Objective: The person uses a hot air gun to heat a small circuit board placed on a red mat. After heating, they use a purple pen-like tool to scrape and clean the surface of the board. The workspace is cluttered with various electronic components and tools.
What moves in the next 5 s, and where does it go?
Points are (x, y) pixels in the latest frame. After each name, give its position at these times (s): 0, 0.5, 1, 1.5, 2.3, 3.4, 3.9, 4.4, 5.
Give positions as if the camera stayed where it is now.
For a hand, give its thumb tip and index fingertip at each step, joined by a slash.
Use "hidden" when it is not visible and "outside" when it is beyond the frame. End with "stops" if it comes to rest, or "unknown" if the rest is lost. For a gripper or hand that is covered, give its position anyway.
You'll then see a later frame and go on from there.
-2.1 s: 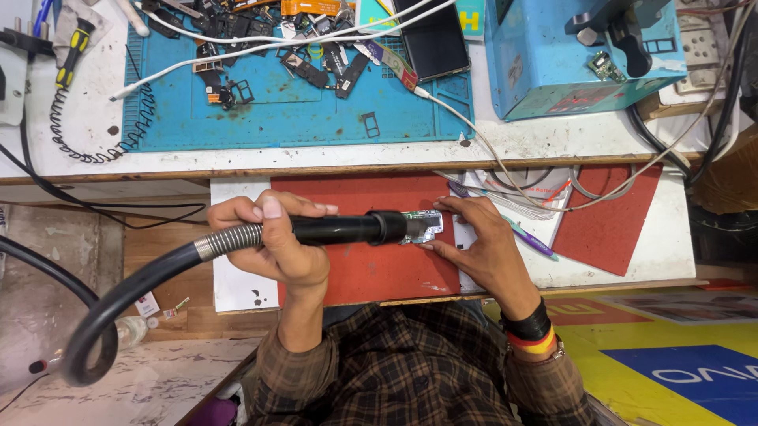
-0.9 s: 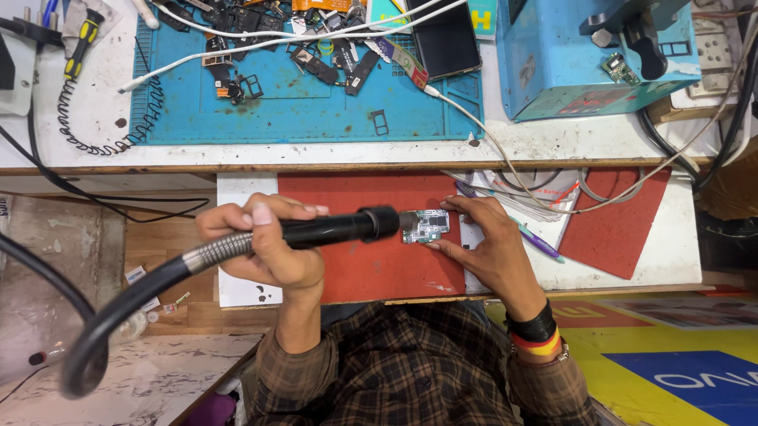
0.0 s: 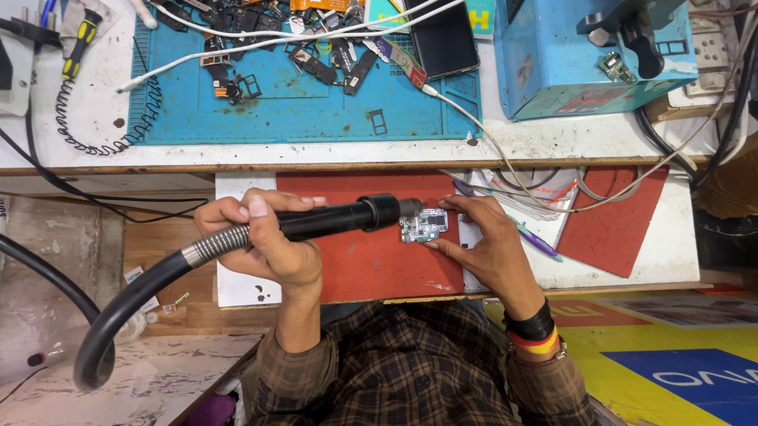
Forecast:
black hot air gun with hose: (317, 222) (329, 227) (335, 230) (311, 233) (309, 229) (332, 222) (332, 230) (323, 225) (328, 229)
left hand: (256, 199)/(242, 206) (273, 199)/(257, 206) (279, 198)/(265, 206) (251, 203)/(237, 208) (247, 203)/(232, 210) (278, 196)/(263, 206) (276, 198)/(262, 203) (266, 196)/(252, 204) (273, 199)/(258, 204)

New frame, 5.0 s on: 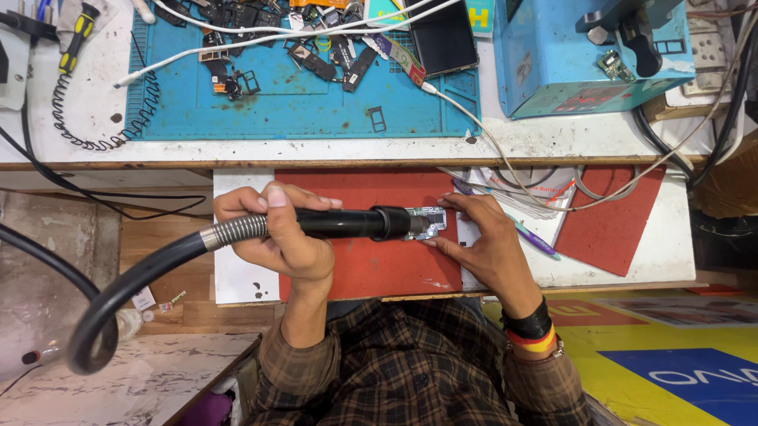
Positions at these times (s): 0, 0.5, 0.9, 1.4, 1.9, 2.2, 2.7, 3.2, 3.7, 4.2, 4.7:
black hot air gun with hose: (330, 224) (315, 220) (306, 227) (300, 233) (303, 228) (305, 227) (321, 218) (328, 224) (325, 226) (304, 224) (316, 218)
left hand: (276, 193)/(261, 198) (255, 194)/(239, 202) (246, 198)/(232, 205) (239, 202)/(226, 207) (242, 200)/(230, 207) (244, 197)/(233, 205) (263, 194)/(249, 201) (273, 195)/(256, 200) (273, 193)/(259, 198) (242, 195)/(229, 205) (260, 194)/(243, 203)

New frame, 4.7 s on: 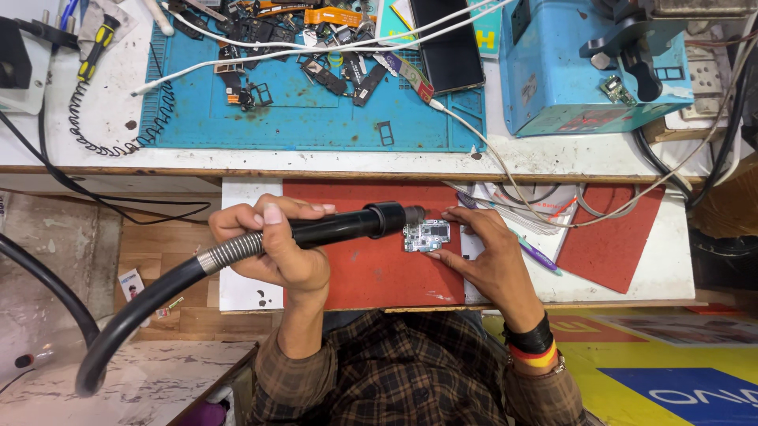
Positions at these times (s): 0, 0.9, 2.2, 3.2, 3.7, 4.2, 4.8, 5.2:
black hot air gun with hose: (326, 230) (334, 229) (338, 237) (343, 230) (326, 233) (314, 241) (317, 236) (311, 232)
left hand: (272, 205)/(255, 214) (279, 204)/(265, 210) (287, 206)/(272, 210) (292, 205)/(275, 209) (270, 207)/(256, 214) (257, 209)/(244, 213) (262, 207)/(249, 213) (252, 205)/(241, 211)

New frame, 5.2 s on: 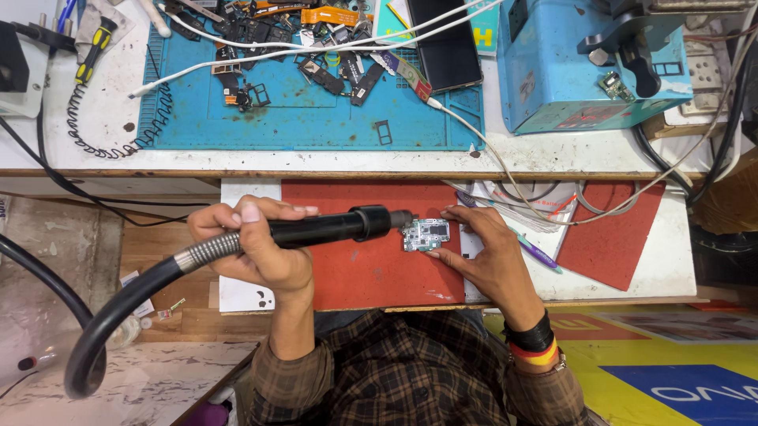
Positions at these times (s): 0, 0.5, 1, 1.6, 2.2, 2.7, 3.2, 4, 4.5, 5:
black hot air gun with hose: (308, 231) (315, 236) (320, 240) (328, 238) (333, 235) (334, 232) (330, 230) (327, 226) (331, 225) (326, 232)
left hand: (248, 205)/(237, 211) (259, 206)/(245, 212) (266, 205)/(252, 211) (276, 207)/(259, 211) (281, 206)/(266, 210) (282, 199)/(266, 203) (272, 203)/(258, 207) stops

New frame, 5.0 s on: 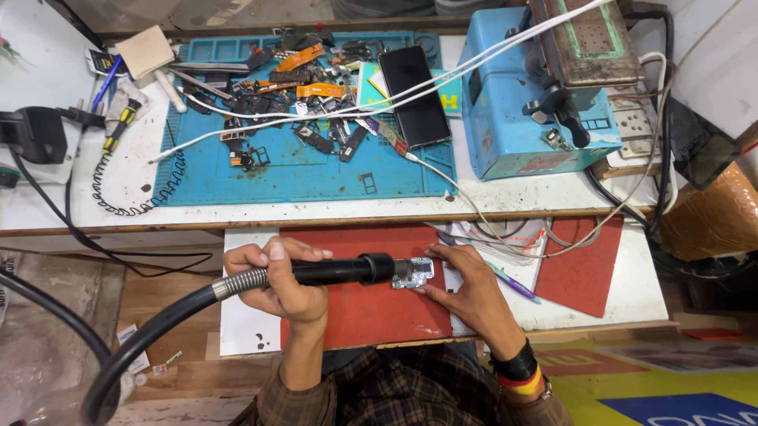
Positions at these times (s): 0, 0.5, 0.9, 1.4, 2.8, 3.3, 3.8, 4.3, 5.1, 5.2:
left hand: (276, 247)/(262, 251) (280, 249)/(267, 253) (278, 251)/(263, 257) (284, 249)/(270, 255) (275, 249)/(262, 255) (260, 254)/(248, 261) (269, 251)/(257, 257) (278, 250)/(266, 256) stops

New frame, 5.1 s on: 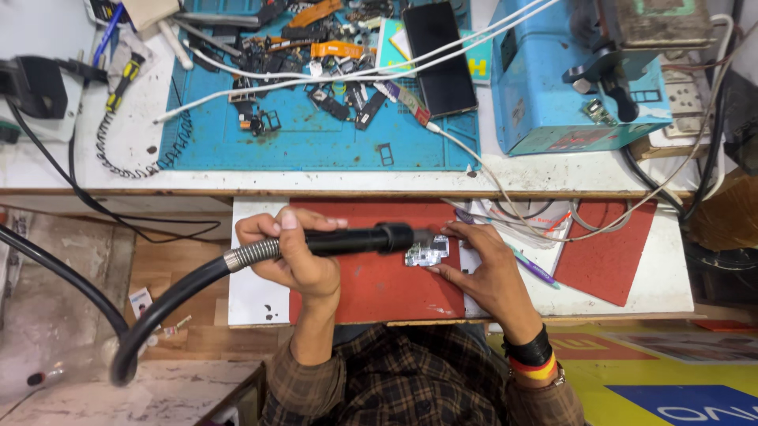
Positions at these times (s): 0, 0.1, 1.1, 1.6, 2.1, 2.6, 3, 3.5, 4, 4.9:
black hot air gun with hose: (339, 243) (340, 244) (339, 245) (333, 240) (339, 241) (160, 294) outside (9, 99) (14, 109) (14, 109)
purple pen-like brush: (532, 266) (532, 266) (532, 266) (532, 266) (532, 266) (532, 266) (532, 266) (532, 266) (493, 231) (468, 253)
left hand: (290, 216)/(277, 221) (288, 216)/(276, 220) (292, 208)/(282, 218) (287, 214)/(277, 222) (296, 215)/(283, 223) (32, 373)/(77, 310) outside outside/(16, 139) (395, 271)/(381, 228) (412, 266)/(402, 225)
right hand: (435, 268)/(449, 223) (436, 269)/(449, 224) (435, 265)/(447, 221) (435, 267)/(449, 221) (435, 267)/(447, 221) (434, 264)/(444, 222) (433, 264)/(447, 220) (434, 264)/(448, 220) (474, 256)/(495, 223) (482, 260)/(483, 253)

